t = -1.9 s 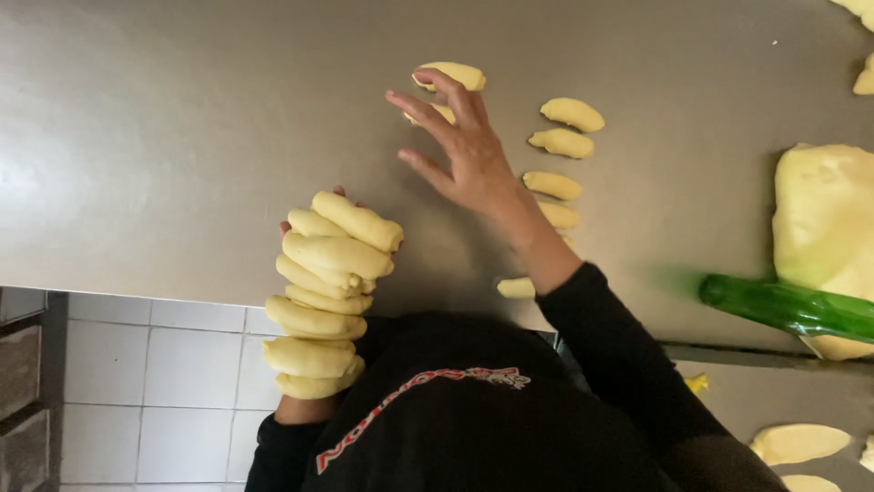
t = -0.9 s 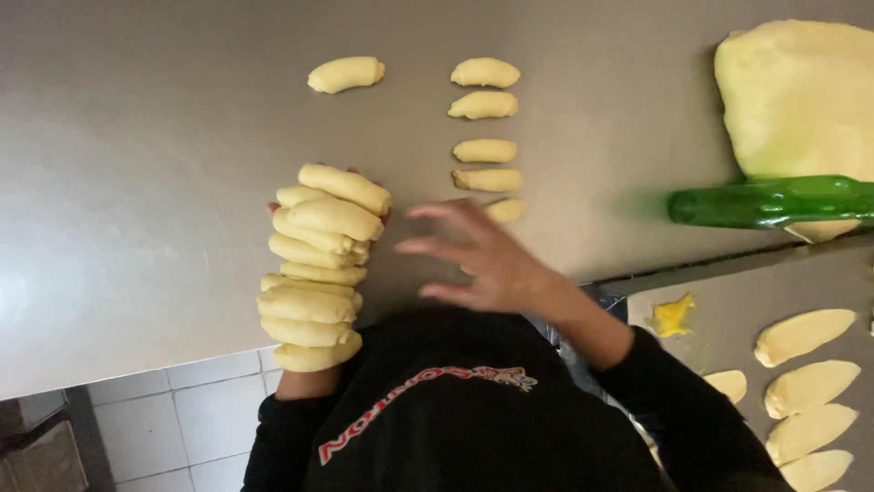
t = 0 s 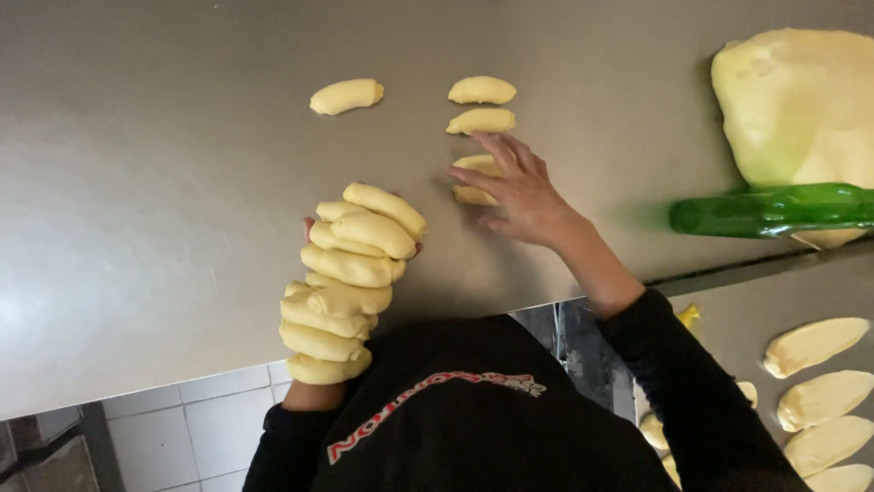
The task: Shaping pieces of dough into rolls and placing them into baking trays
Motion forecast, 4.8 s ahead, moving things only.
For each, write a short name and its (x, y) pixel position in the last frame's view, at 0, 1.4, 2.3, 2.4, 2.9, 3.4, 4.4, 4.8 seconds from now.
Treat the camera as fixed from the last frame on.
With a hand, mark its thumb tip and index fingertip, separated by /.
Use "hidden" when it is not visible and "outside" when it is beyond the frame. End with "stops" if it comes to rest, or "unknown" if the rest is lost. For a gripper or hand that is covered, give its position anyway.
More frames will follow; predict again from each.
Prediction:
stack of dough rolls: (347, 280) (520, 151) (367, 154) (345, 150) (302, 171) (294, 214) (277, 220) (269, 208)
dough roll: hidden hidden (262, 130) (229, 125) (187, 109) (248, 155) (230, 153) (230, 153)
dough roll: hidden hidden hidden hidden hidden hidden (269, 210) (254, 190)
dough roll: hidden hidden hidden hidden hidden hidden (220, 209) (209, 192)
left hand: (300, 236)/(332, 209) (504, 142)/(489, 147) (359, 170)/(354, 177) (328, 162)/(333, 172) (273, 184)/(280, 191) (259, 218)/(263, 223) (237, 215)/(236, 218) (239, 200)/(235, 201)
right hand: (473, 223)/(447, 173) (470, 10)/(453, 2) (281, 138)/(269, 143) (246, 131)/(230, 134) (191, 119)/(179, 115) (271, 144)/(254, 153) (244, 137)/(221, 147) (266, 155)/(268, 174)

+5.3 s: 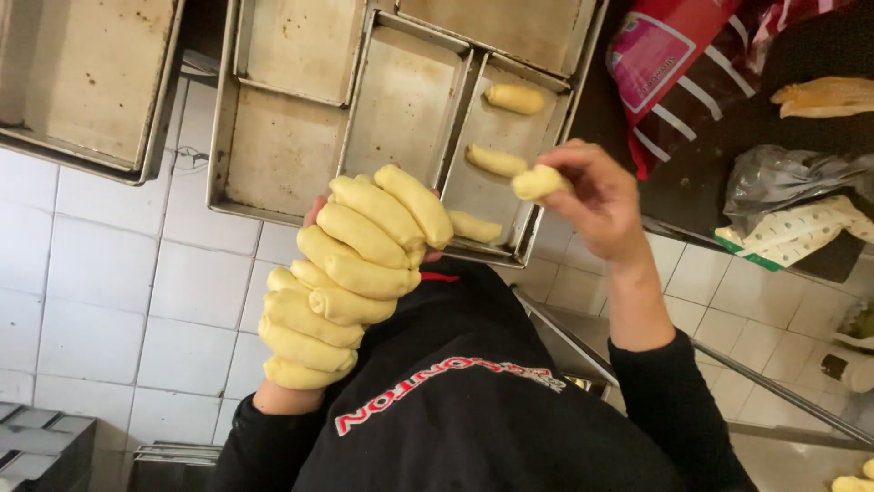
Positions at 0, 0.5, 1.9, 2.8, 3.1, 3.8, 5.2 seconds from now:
stack of dough rolls: (347, 273) (368, 258) (324, 243) (280, 269) (300, 265) (385, 236) (182, 244)
dough roll: (538, 182) hidden (486, 194) stops
dough roll: (414, 202) (448, 189) (505, 128) stops
dough roll: hidden hidden (355, 163) (313, 189) (335, 184) (423, 133) (342, 128)
dough roll: hidden hidden hidden hidden hidden (420, 181) (360, 157)
left hand: (345, 195)/(370, 173) (381, 169)/(389, 164) (370, 130)/(308, 149) (344, 152)/(269, 170) (353, 145)/(289, 162) (366, 162)/(402, 164) (237, 141)/(165, 167)
right hand: (544, 201)/(548, 160) (462, 222)/(457, 175) (527, 146)/(515, 128) (492, 234)/(478, 217) (500, 240)/(493, 218) (443, 166)/(418, 117) (382, 188)/(372, 148)

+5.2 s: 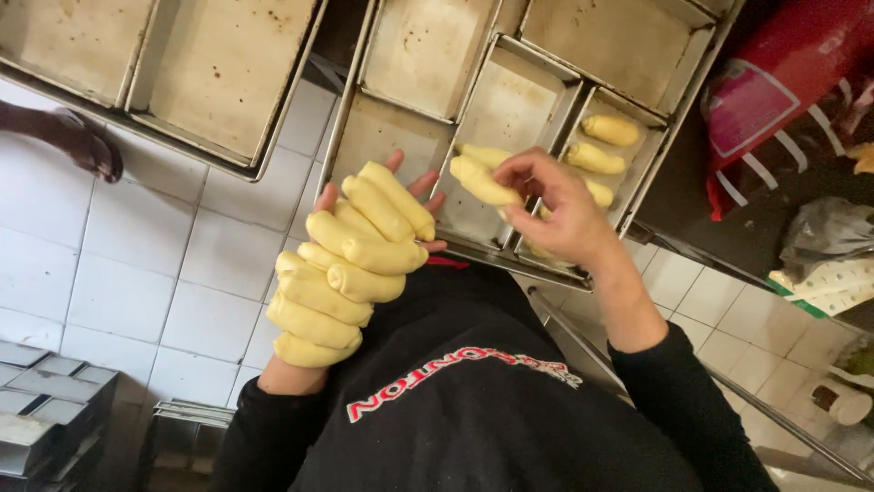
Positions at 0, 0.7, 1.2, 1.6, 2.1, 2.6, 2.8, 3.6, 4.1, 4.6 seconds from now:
stack of dough rolls: (348, 262) (354, 238) (348, 235) (355, 237) (373, 225) (355, 230) (353, 237) (377, 248) (378, 237) (357, 229)
dough roll: (483, 182) (470, 226) stops
dough roll: (385, 254) (406, 210) (550, 130) (513, 90) stops
dough roll: hidden hidden (376, 249) (376, 251) (403, 233) (501, 199) (479, 191) stops
dough roll: hidden hidden hidden hidden hidden (359, 194) (358, 203) (436, 211) (473, 189) (487, 129)
left hand: (403, 168)/(345, 191) (344, 153)/(402, 133) (325, 153)/(389, 126) (327, 150)/(389, 124) (353, 140)/(413, 111) (327, 144)/(391, 114) (329, 147)/(395, 119) (378, 151)/(429, 133) (386, 141)/(452, 130) (333, 135)/(407, 115)
right hand: (499, 213)/(496, 174) (443, 235)/(433, 200) (536, 148)/(577, 85) (527, 113)/(515, 89) (492, 184)/(482, 157) (512, 208)/(542, 180) (504, 202)/(521, 187) (458, 219)/(469, 206) (491, 188)/(474, 167) (499, 150)/(491, 127)

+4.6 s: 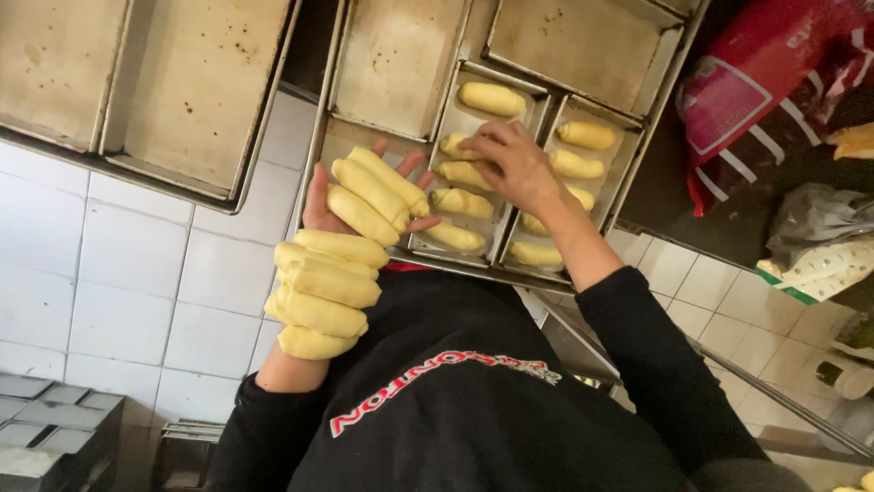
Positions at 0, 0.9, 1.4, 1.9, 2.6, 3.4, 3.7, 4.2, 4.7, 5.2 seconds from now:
stack of dough rolls: (341, 253) (282, 266) (208, 312) (236, 306) (276, 288) (231, 298) (261, 255) (274, 245) (255, 226) (251, 220)
dough roll: (462, 146) (484, 153) stops
dough roll: hidden (299, 206) (337, 187) (339, 182) (350, 181) (346, 198) (347, 204) (348, 212) stops
dough roll: hidden (330, 178) (341, 163) (370, 168) (397, 76) (396, 50) stops
dough roll: hidden hidden hidden hidden hidden (257, 293) (296, 243) (385, 201) (383, 111) (383, 111)
dough roll: hidden hidden hidden hidden hidden hidden hidden (298, 272) (289, 248) (388, 182)
dough roll: hidden hidden hidden hidden (268, 351) (249, 363) (272, 319) (282, 311) (270, 293) (267, 287)
left hand: (310, 164)/(382, 137) (260, 179)/(311, 133) (246, 226)/(298, 187) (245, 200)/(321, 188) (278, 186)/(340, 171) (170, 195)/(227, 140) (206, 152)/(258, 109) (217, 143)/(265, 101) (197, 121)/(237, 83) (186, 124)/(221, 79)
right hand: (478, 162)/(468, 140) (358, 204)/(331, 162) (379, 192)/(346, 168) (366, 200)/(355, 145) (407, 80)/(396, 62) (376, 215)/(334, 194) (312, 259)/(288, 240) (357, 224)/(360, 173) (269, 262)/(232, 235) (362, 213)/(373, 178)

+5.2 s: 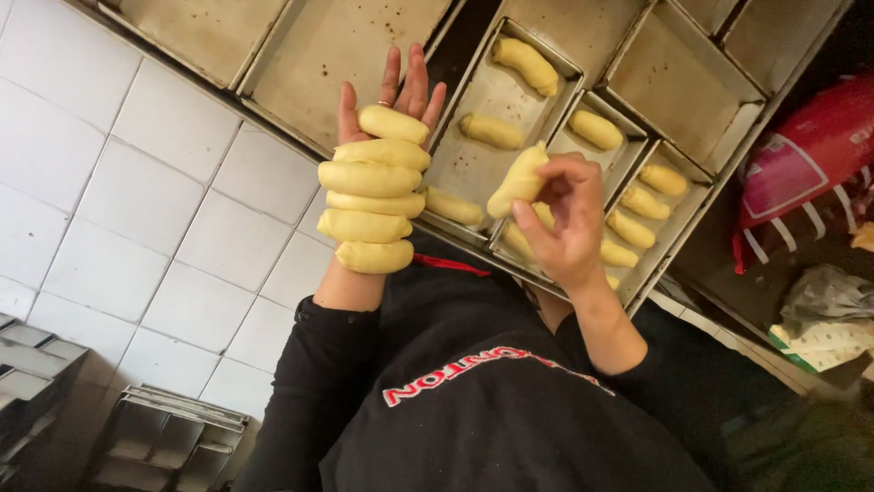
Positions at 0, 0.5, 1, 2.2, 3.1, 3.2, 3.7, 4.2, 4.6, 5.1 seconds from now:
stack of dough rolls: (374, 189) (392, 172) (372, 169) (561, 137) (556, 165) (561, 160) (589, 145) (602, 147) (587, 153) (563, 148)
dough roll: (518, 180) (480, 135) stops
dough roll: (374, 256) (377, 247) (493, 90) (508, 158) stops
dough roll: hidden hidden (360, 217) (712, 91) stops
dough roll: hidden hidden (370, 195) (574, 164) (705, 85) (681, 56) (645, 61) (673, 54) stops
dough roll: hidden hidden hidden hidden (660, 134) (673, 127) (730, 92) (739, 104) (839, 118) (768, 114)
left hand: (348, 85)/(393, 52) (363, 74)/(407, 52) (352, 70)/(399, 46) (579, 66)/(587, 71) (578, 153)/(573, 141) (579, 151)/(576, 134) (598, 145)/(607, 105) (597, 162)/(617, 102) (599, 149)/(602, 116) (589, 136)/(577, 120)
right hand: (513, 202)/(540, 173) (398, 271)/(381, 249) (507, 118)/(498, 85) (608, 178)/(632, 146) (695, 97)/(711, 76) (675, 73)/(689, 47) (626, 94)/(679, 20) (665, 124)/(671, 81) (756, 144)/(814, 121) (709, 143)/(720, 119)

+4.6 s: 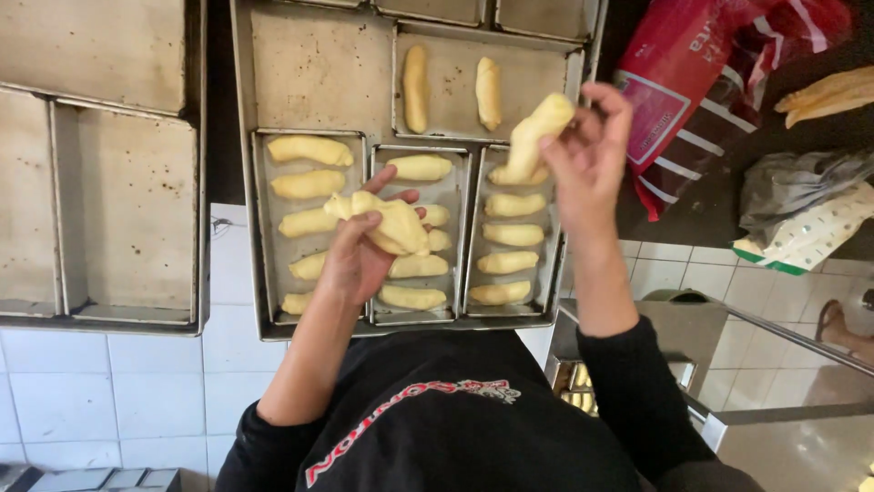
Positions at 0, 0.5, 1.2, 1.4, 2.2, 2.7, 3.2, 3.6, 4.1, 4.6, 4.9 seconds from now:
stack of dough rolls: (382, 221) (361, 225) (338, 228) (338, 230) hidden hidden hidden hidden hidden hidden hidden
dough roll: (537, 134) (549, 95) stops
dough roll: hidden (378, 225) (364, 227) (363, 229) (395, 194) (531, 103) (528, 93) (529, 94) (529, 94) (526, 81) (526, 67)
dough roll: hidden hidden (325, 226) (324, 230) (372, 204) (365, 210) (373, 205) (449, 174) (456, 93) (450, 85) (450, 85)
left hand: (381, 221)/(391, 172) (372, 208)/(371, 184) (369, 227)/(355, 191) (365, 227)/(351, 190) (390, 221)/(386, 187) (373, 222)/(383, 170) (378, 213)/(389, 164) (363, 204)/(385, 157) (338, 215)/(365, 183) (329, 209)/(359, 184) (344, 205)/(371, 183)
right hand: (538, 140)/(580, 95) (546, 117)/(544, 89) (444, 99)/(445, 65) (443, 110)/(438, 102) (395, 208)/(378, 161) (547, 95)/(550, 61) (508, 137)/(501, 95) (458, 190)/(453, 160) (457, 126)/(449, 97) (503, 107)/(508, 75) (485, 119)/(490, 86)

